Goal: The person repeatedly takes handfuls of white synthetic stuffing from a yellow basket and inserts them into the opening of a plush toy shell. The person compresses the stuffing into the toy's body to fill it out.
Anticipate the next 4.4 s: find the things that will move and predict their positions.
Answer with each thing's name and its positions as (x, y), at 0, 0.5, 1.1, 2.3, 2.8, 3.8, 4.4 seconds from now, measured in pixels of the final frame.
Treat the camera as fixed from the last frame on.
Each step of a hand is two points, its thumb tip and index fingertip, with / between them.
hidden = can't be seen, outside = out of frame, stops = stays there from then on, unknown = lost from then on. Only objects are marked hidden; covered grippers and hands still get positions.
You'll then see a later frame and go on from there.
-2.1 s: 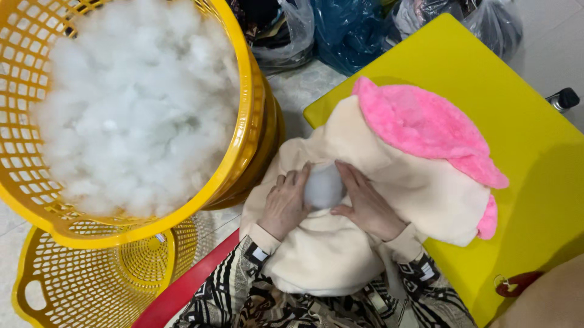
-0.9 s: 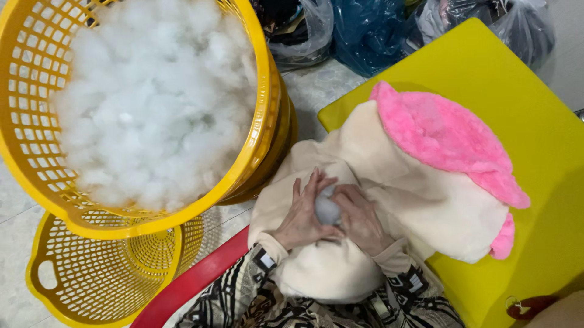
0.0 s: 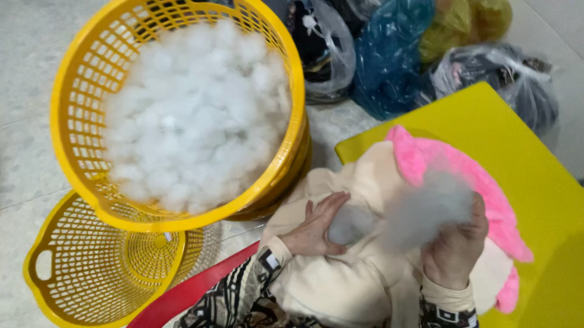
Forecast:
cream and pink plush toy shell: (388, 232) (361, 190) stops
handful of white stuffing: (429, 210) (319, 142) (210, 119) (188, 158) (180, 169) (180, 163) (196, 163)
left hand: (346, 251)/(348, 195) (236, 166)/(244, 117) (181, 127)/(174, 90) (148, 161)/(145, 142) (194, 167)/(188, 142) (178, 171)/(161, 147) (180, 210)/(189, 190)
right hand: (439, 221)/(456, 188) (330, 148)/(328, 121) (214, 118)/(209, 102) (245, 139)/(233, 130) (187, 169)/(167, 151) (190, 160)/(196, 154) (210, 106)/(213, 110)

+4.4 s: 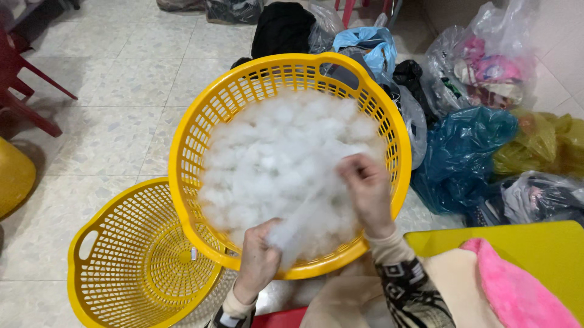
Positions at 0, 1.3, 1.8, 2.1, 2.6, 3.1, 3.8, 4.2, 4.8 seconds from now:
handful of white stuffing: (308, 210) (356, 188) (352, 199) (361, 198) (376, 195) (358, 186) (311, 195) (325, 204) (317, 206)
left hand: (277, 247)/(292, 231) (313, 154)/(294, 110) (284, 163)/(289, 144) (277, 146)/(284, 117) (311, 218)/(333, 185) (331, 209)/(325, 172) (313, 196)/(314, 190) (304, 194)/(307, 196) (319, 204)/(322, 193)
right hand: (342, 165)/(342, 169) (343, 190)/(352, 173) (338, 202)/(347, 181) (346, 200)/(359, 181) (361, 198)/(390, 179) (345, 193)/(369, 175) (317, 210)/(320, 199) (350, 202)/(351, 198) (322, 215)/(320, 202)

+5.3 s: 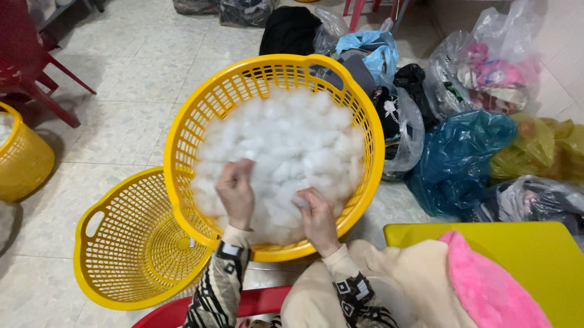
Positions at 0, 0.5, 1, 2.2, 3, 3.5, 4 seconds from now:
cream and pink plush toy shell: (427, 284) (427, 284) (427, 284) (427, 284) (427, 284) (427, 284) outside
handful of white stuffing: (290, 194) (298, 186) (314, 198) (335, 176) hidden hidden hidden
left hand: (246, 166)/(250, 165) (286, 204)/(280, 174) (225, 157)/(227, 158) (310, 133)/(311, 100) (282, 157)/(296, 144) (298, 147)/(300, 119) outside/(408, 313)
right hand: (302, 202)/(298, 194) (301, 203)/(307, 179) (317, 198)/(319, 189) (339, 187)/(340, 171) (320, 177)/(321, 155) (368, 181)/(364, 161) outside/(431, 315)

